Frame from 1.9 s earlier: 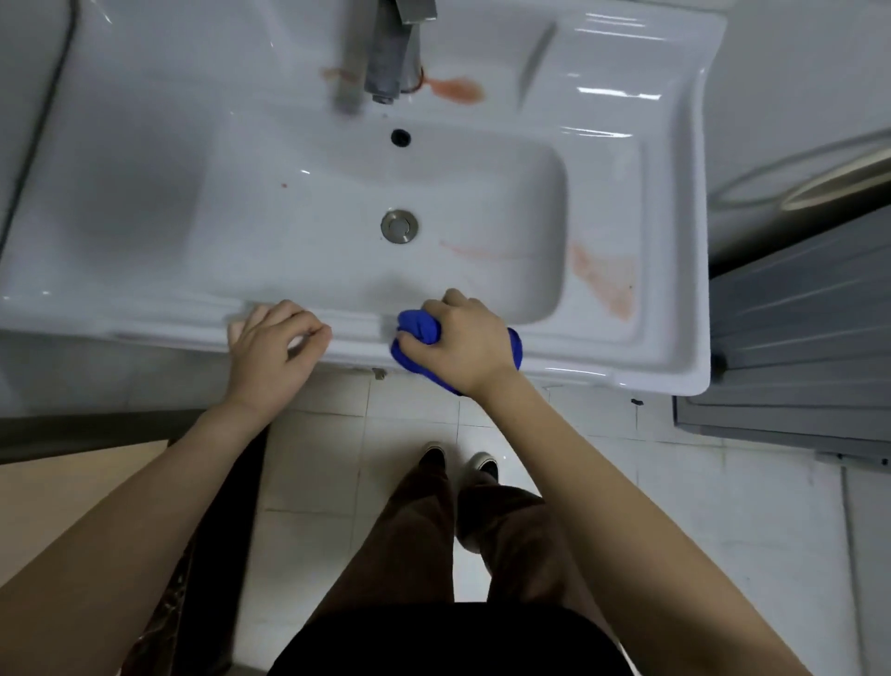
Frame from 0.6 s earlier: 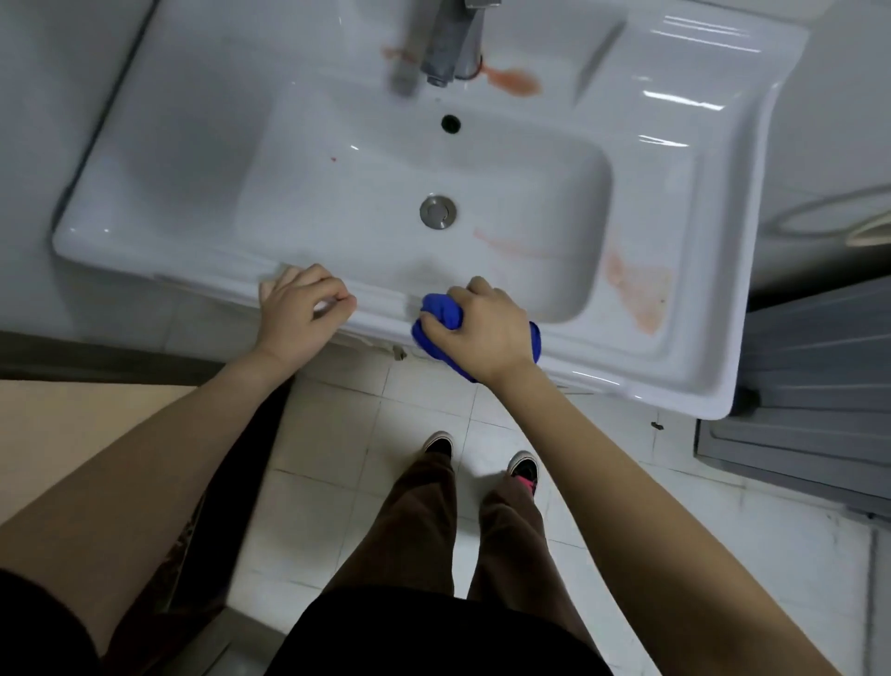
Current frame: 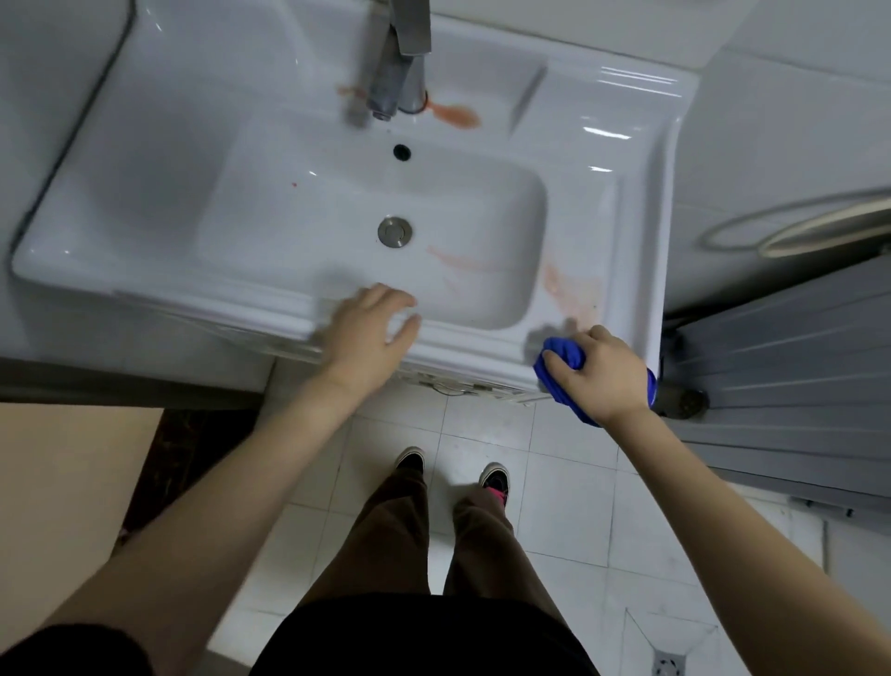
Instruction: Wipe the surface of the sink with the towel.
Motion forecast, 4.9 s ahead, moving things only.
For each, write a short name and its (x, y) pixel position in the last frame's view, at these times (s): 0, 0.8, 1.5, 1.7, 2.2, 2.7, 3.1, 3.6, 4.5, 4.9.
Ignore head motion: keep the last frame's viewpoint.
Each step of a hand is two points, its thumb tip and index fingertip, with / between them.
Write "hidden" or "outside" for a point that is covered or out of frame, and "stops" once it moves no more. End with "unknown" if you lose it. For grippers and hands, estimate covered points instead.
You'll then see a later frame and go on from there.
blue towel: (571, 371) (634, 360) (636, 354) (646, 237) (644, 294) (648, 259) (652, 209) (636, 315) (567, 316) (549, 274)
left hand: (409, 318)/(408, 311) (513, 355)/(507, 365) (511, 354)/(507, 365) (512, 353)/(504, 363) (512, 351)/(504, 362) (512, 343)/(498, 360) (512, 345)/(497, 361) (517, 346)/(502, 362) (508, 347)/(505, 359) (504, 350)/(503, 359)
right hand: (553, 350)/(563, 364) (612, 357)/(627, 341) (610, 349)/(620, 328) (627, 227)/(638, 213) (623, 293)/(632, 274) (629, 251)/(638, 238) (635, 200)/(646, 193) (619, 317)/(631, 302) (555, 328)/(540, 297) (530, 269)/(530, 239)

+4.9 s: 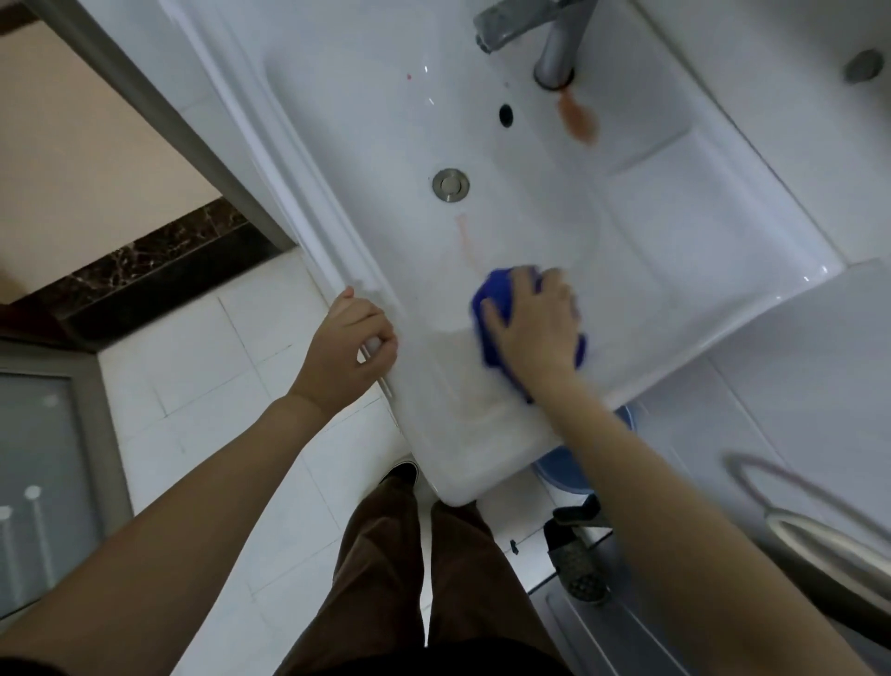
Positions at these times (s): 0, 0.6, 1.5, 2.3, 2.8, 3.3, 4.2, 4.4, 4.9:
blue towel: (508, 321) (439, 374) (471, 366) (544, 330) (459, 386) (495, 339) (448, 533) (351, 602) (12, 671)
left hand: (391, 334)/(385, 342) (382, 330)/(379, 342) (381, 332)/(381, 342) (384, 332)/(381, 340) (384, 332)/(381, 340) (382, 332)/(379, 342) (124, 669)/(145, 634) outside outside
right hand: (492, 297)/(524, 275) (420, 364)/(447, 343) (456, 364)/(477, 336) (525, 312)/(551, 285) (433, 383)/(454, 347) (480, 316)/(513, 299) (437, 463)/(433, 460) (311, 541)/(307, 537) outside

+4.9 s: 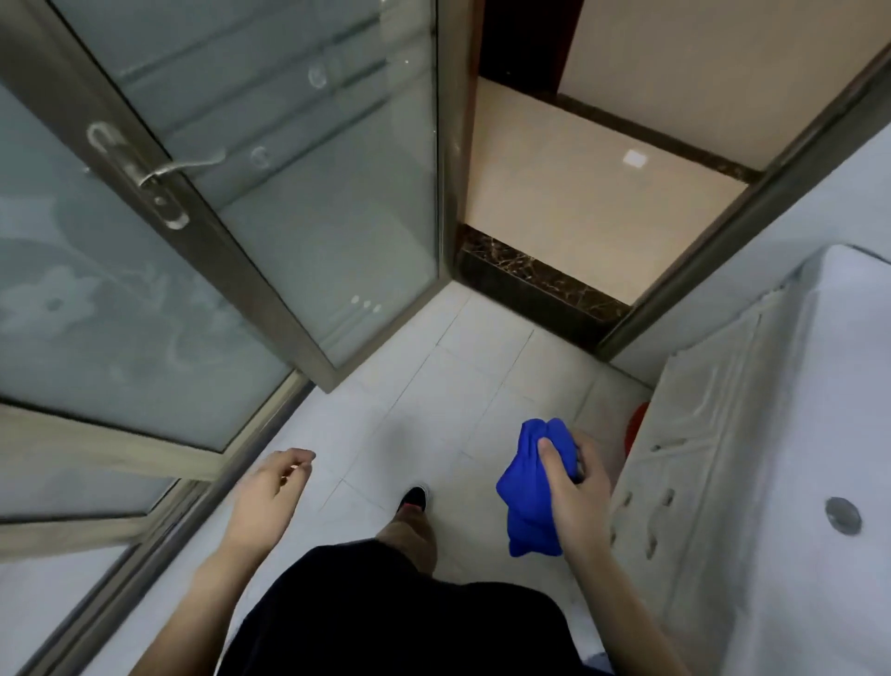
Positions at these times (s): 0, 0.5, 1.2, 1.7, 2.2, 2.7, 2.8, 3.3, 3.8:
blue towel: (536, 485) (584, 349) (674, 200) (677, 273) (774, 380) outside (890, 466) (878, 402) (862, 379)
left hand: (303, 466)/(318, 462) (407, 282)/(417, 279) (561, 131)/(570, 134) (688, 168)/(689, 177) (788, 281)/(794, 286) outside outside outside outside
right hand: (544, 440)/(552, 431) (605, 315)/(605, 320) (700, 184)/(704, 185) (713, 283)/(713, 287) (819, 398)/(820, 407) outside outside outside outside

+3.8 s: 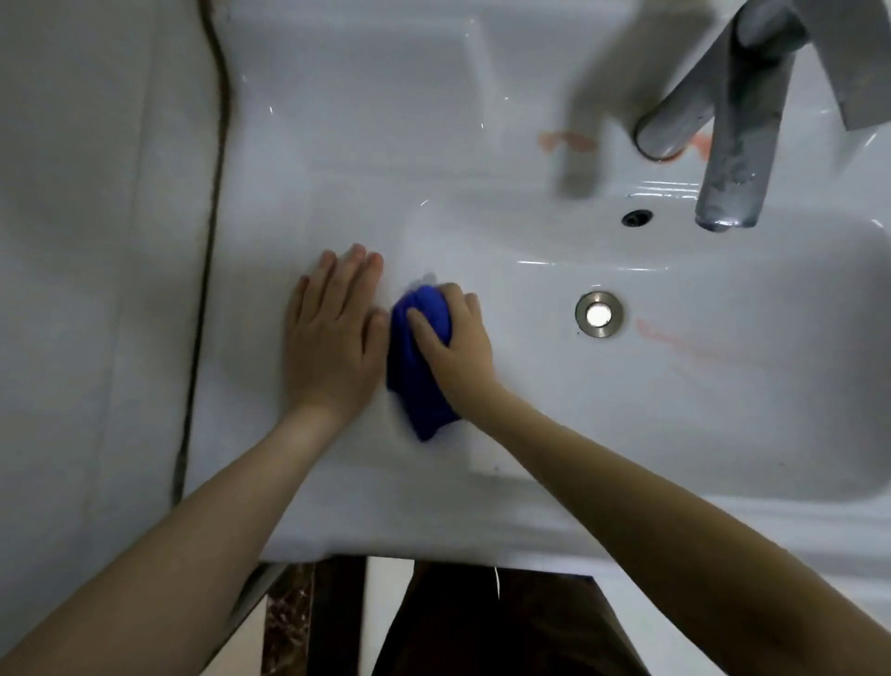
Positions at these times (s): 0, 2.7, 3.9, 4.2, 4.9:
blue towel: (419, 360) (456, 366) (576, 321) (589, 152) (558, 193)
left hand: (370, 308)/(366, 259) (364, 308)/(365, 262) (378, 269)/(374, 229) (390, 218)/(396, 171) (388, 216)/(395, 163)
right hand: (415, 316)/(429, 306) (445, 362)/(463, 334) (565, 280)/(558, 278) (587, 113)/(620, 89) (560, 143)/(584, 150)

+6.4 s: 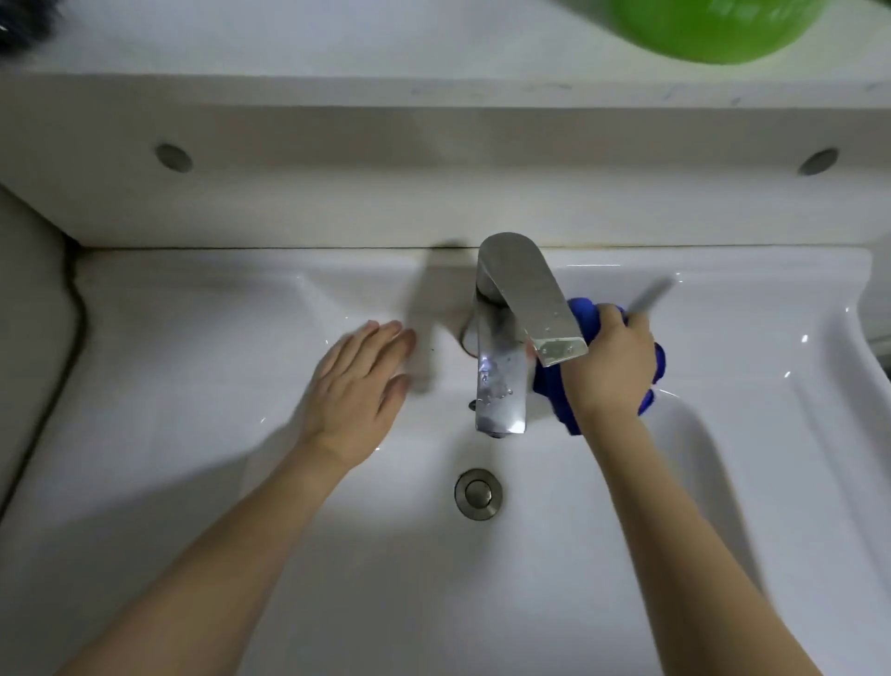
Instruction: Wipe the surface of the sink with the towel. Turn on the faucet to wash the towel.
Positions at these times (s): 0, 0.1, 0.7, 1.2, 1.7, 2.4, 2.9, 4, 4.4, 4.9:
blue towel: (588, 365) (574, 366) (581, 408) (638, 377) (547, 427) (691, 649) (643, 620) (435, 524) (447, 521) (460, 521)
chrome faucet lever handle: (532, 294) (532, 294) (532, 294) (532, 294) (532, 294) (532, 294) (531, 275) (538, 272) stops
left hand: (397, 372)/(404, 336) (397, 373)/(403, 336) (399, 374)/(402, 334) (399, 373)/(402, 336) (400, 374)/(403, 336) (478, 368)/(489, 371) (548, 300)/(554, 320) (438, 470)/(437, 453) (437, 458)/(449, 453) (456, 492)/(451, 493)
right hand: (576, 325)/(596, 325) (537, 333)/(550, 327) (560, 377)/(569, 356) (618, 361)/(638, 344) (522, 421)/(528, 395) (708, 570)/(704, 548) (639, 548)/(647, 526) (473, 447)/(438, 466) (499, 481)/(496, 496) (487, 507)/(503, 511)

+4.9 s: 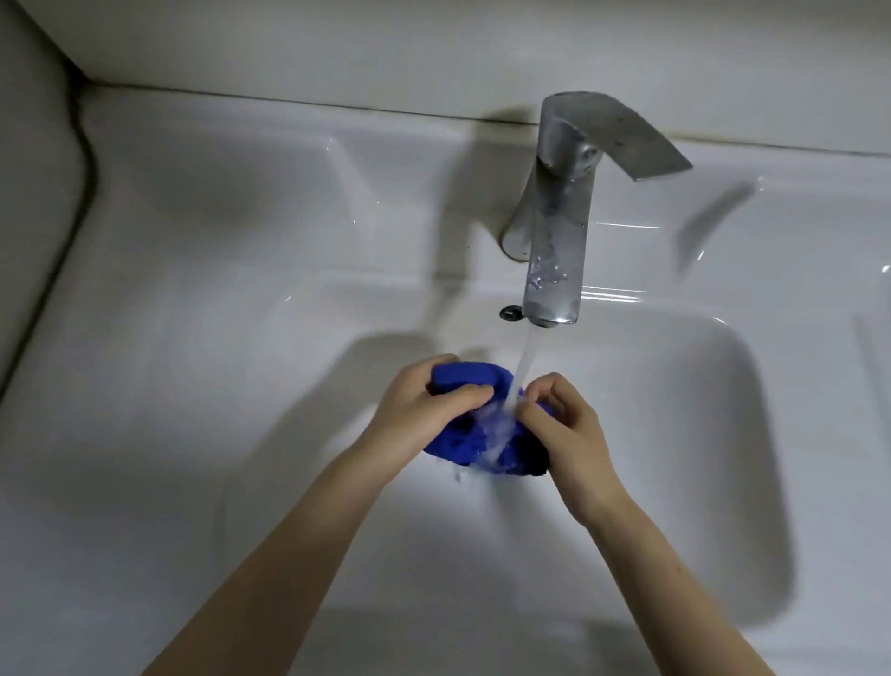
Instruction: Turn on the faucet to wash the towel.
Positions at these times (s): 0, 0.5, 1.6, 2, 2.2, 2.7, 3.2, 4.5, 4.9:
blue towel: (483, 420) (484, 430) (431, 413) (511, 407) (498, 435) (463, 439) (516, 460) (465, 412) (574, 431)
left hand: (484, 390)/(476, 393) (459, 337)/(469, 360) (370, 339)/(394, 353) (501, 347)/(525, 382) (475, 354)/(501, 386) (454, 364)/(472, 405) (492, 387)/(522, 415) (393, 331)/(427, 348) (507, 337)/(528, 391)
right hand: (513, 409)/(528, 416) (525, 379)/(495, 389) (488, 365)/(474, 380) (481, 388)/(504, 424) (507, 354)/(529, 386) (455, 415)/(473, 450) (517, 358)/(531, 391) (498, 391)/(507, 384) (612, 404)/(618, 391)

